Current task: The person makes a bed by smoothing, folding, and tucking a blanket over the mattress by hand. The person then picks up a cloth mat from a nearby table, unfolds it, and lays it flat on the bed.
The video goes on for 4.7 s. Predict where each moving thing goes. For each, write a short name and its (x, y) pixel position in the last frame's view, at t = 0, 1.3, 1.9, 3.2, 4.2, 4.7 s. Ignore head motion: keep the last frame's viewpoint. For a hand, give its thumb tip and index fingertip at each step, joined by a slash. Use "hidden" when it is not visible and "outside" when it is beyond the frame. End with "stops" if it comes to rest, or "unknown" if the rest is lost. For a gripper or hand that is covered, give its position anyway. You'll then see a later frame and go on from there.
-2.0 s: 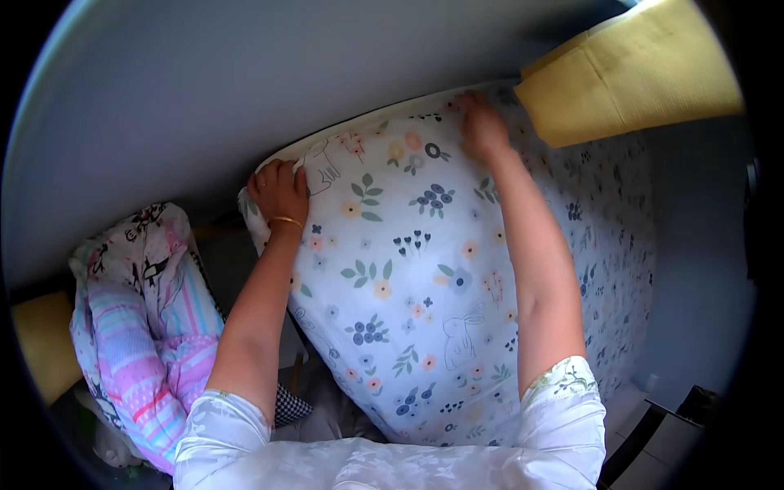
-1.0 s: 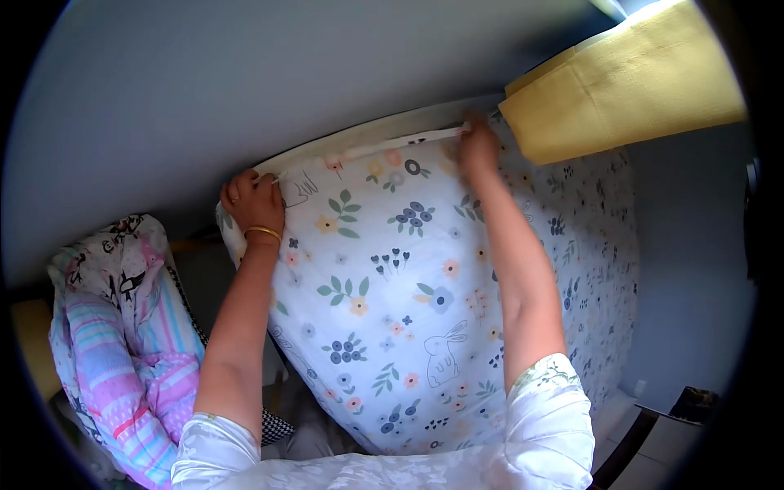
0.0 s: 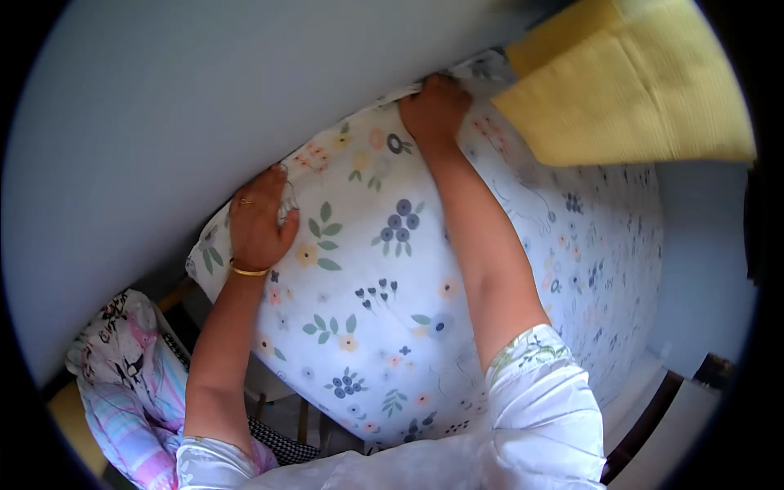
white floral bed sheet: (453, 263) (556, 383) (556, 383) (570, 409) (568, 426) (568, 437)
left hand: (291, 209)/(283, 175) (461, 394)/(472, 374) (495, 462)/(516, 447) (468, 458)/(451, 458) (453, 481)/(445, 479) (521, 466)/(532, 457)
right hand: (414, 92)/(432, 83) (514, 441)/(523, 441) (500, 463)/(503, 461) (488, 485)/(486, 484) outside (531, 470)/(540, 467)

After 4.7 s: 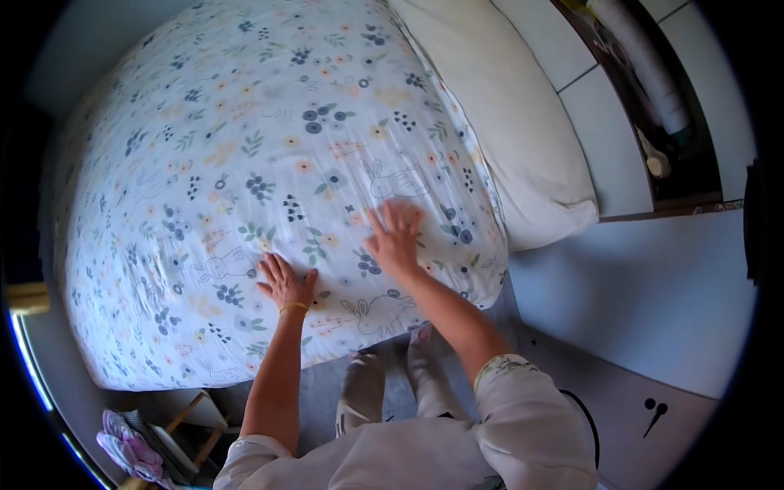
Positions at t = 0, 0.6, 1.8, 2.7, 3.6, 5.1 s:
white floral bed sheet: (245, 171) (291, 134) (254, 138) hidden (148, 201) (148, 201)
left hand: (312, 274)/(273, 255) (365, 169)/(347, 145) (363, 177)/(345, 156) (364, 174)/(347, 156) (386, 222)/(374, 201) (429, 398)/(413, 385)
right hand: (372, 238)/(379, 213) (461, 146)/(468, 144) (409, 54)/(413, 56) unknown

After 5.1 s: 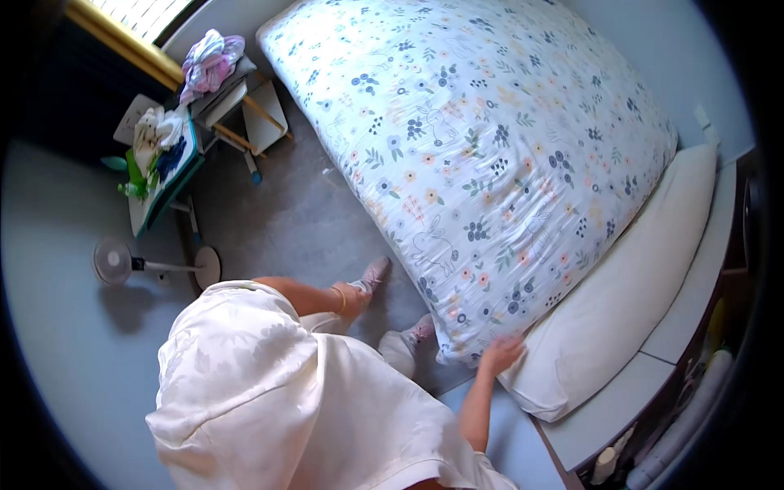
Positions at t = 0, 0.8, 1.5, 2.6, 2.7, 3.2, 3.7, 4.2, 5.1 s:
white quilted cloth mat: (156, 132) (156, 132) (156, 132) (159, 140) (160, 140) (133, 125) (125, 59) (94, 40) (55, 157)
left hand: (360, 312)/(368, 297) (252, 311)/(252, 303) (207, 273)/(210, 276) (173, 139)/(178, 144) (174, 139)/(179, 143) (126, 89)/(131, 88) (95, 44)/(96, 39) (67, 41)/(70, 35) (40, 129)/(49, 122)
right hand: (500, 337)/(523, 337) (424, 322)/(438, 321) (317, 223)/(333, 220) (253, 119)/(264, 119) (232, 111)/(243, 111) (220, 113)/(231, 112) (170, 60)/(177, 55) (69, 31)/(88, 6) (53, 97)/(91, 44)

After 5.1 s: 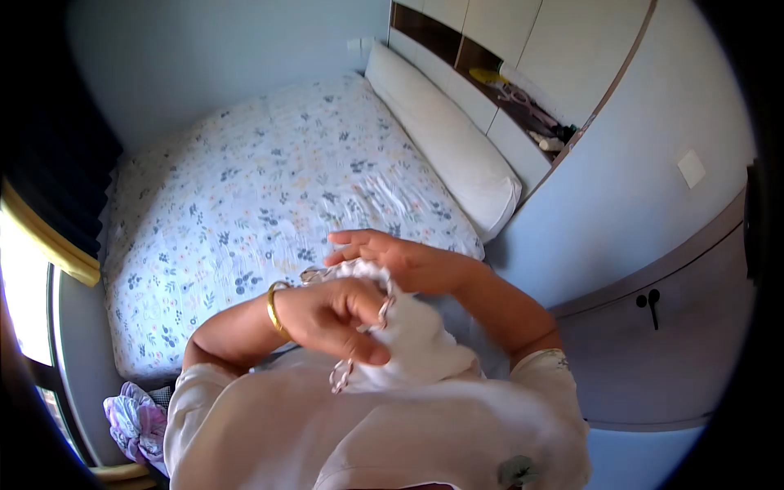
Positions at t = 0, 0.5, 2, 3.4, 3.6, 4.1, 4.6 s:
white quilted cloth mat: (416, 337) (363, 196) (449, 106) (397, 123) (385, 132) (357, 15) (361, 116)
left hand: (382, 363)/(368, 356) (347, 217)/(359, 223) (391, 44)/(388, 41) (295, 102)/(289, 104) (285, 87)/(279, 90) outside (311, 157)/(310, 153)
right hand: (375, 283)/(332, 237) (359, 208)/(341, 189) (479, 35)/(481, 39) (482, 71)/(487, 75) (446, 56)/(448, 56) outside (441, 119)/(439, 117)

